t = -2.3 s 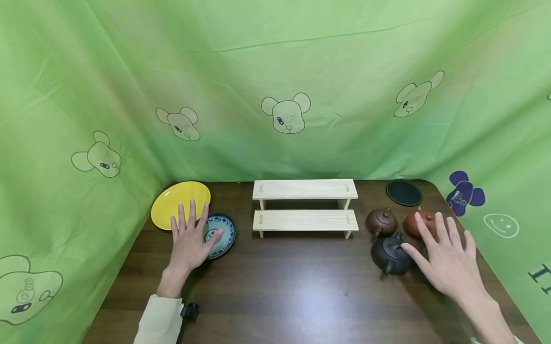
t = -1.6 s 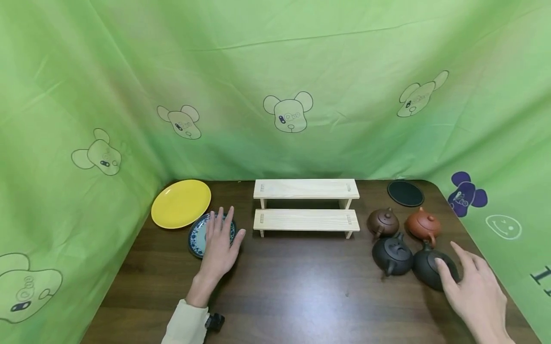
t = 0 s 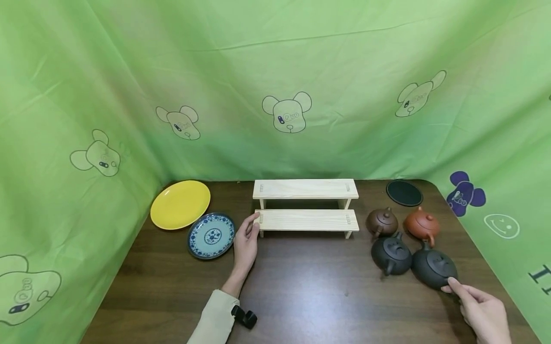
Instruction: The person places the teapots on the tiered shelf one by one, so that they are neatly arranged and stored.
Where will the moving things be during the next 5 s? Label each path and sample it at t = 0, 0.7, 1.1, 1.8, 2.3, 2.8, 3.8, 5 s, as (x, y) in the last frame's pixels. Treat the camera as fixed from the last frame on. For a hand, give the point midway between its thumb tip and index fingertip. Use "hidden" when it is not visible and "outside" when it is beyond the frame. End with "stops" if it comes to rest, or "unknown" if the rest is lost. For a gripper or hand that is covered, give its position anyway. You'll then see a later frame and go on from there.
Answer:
black clay teapot: (434, 269) (435, 269) (443, 263) (428, 240) (401, 226) (374, 219) (328, 207) (294, 192)
right hand: (454, 285) (458, 287) (465, 283) (443, 261) (414, 246) (385, 237) (337, 223) (297, 204)

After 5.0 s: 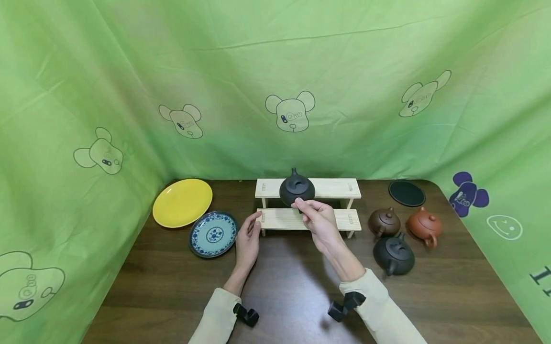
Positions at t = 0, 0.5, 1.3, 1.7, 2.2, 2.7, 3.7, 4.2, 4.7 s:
black clay teapot: (297, 191) (289, 190) (284, 181) stops
right hand: (300, 203) (290, 201) (282, 191) (282, 189) (283, 192) (292, 195) (320, 207) (334, 222) (354, 232)

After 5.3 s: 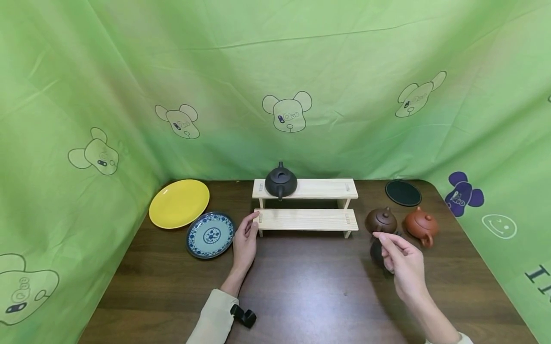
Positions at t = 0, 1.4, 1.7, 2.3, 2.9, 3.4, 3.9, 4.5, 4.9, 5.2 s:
red-orange clay teapot: (420, 225) (420, 225) (420, 225) (420, 225) (420, 224) (423, 226) (426, 221) (409, 213) (388, 205) (375, 199)
right hand: (384, 237) (440, 242) (441, 246) (433, 245) (428, 241) (432, 241) (434, 238) (418, 231) (397, 222) (384, 215)

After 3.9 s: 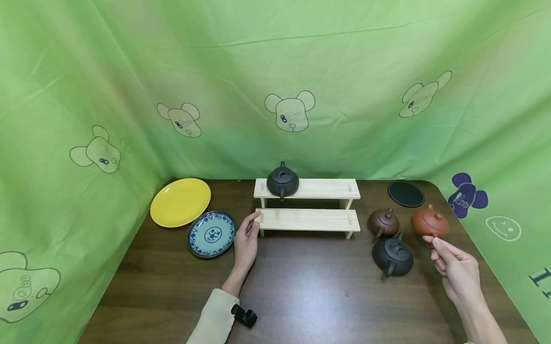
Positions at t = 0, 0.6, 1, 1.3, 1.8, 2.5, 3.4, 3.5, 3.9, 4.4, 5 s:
red-orange clay teapot: (430, 223) (413, 214) (391, 206) (378, 199) (361, 192) (344, 182) (339, 182) stops
right hand: (437, 240) (421, 232) (400, 223) (387, 216) (370, 207) (351, 194) (343, 194) (343, 195) (343, 195) (348, 196) (356, 202)

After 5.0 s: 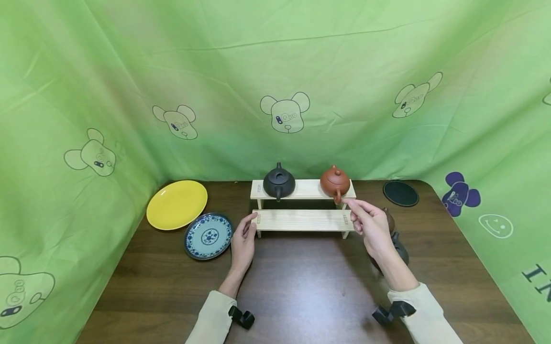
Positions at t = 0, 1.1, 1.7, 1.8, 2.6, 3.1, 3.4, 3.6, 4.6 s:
right hand: (351, 202) (377, 239) (392, 260) (395, 263) (398, 276) (387, 276) (387, 270) (388, 270) (393, 276)

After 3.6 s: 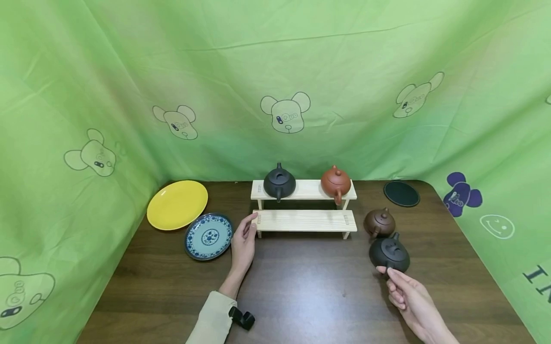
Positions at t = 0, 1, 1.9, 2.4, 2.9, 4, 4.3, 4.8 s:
black clay teapot: (389, 254) (392, 261) (384, 255) (361, 250) (342, 239) (318, 226) (311, 224) (301, 223)
right hand: (389, 271) (394, 277) (388, 279) (368, 275) (349, 265) (322, 246) (315, 244) (304, 242)

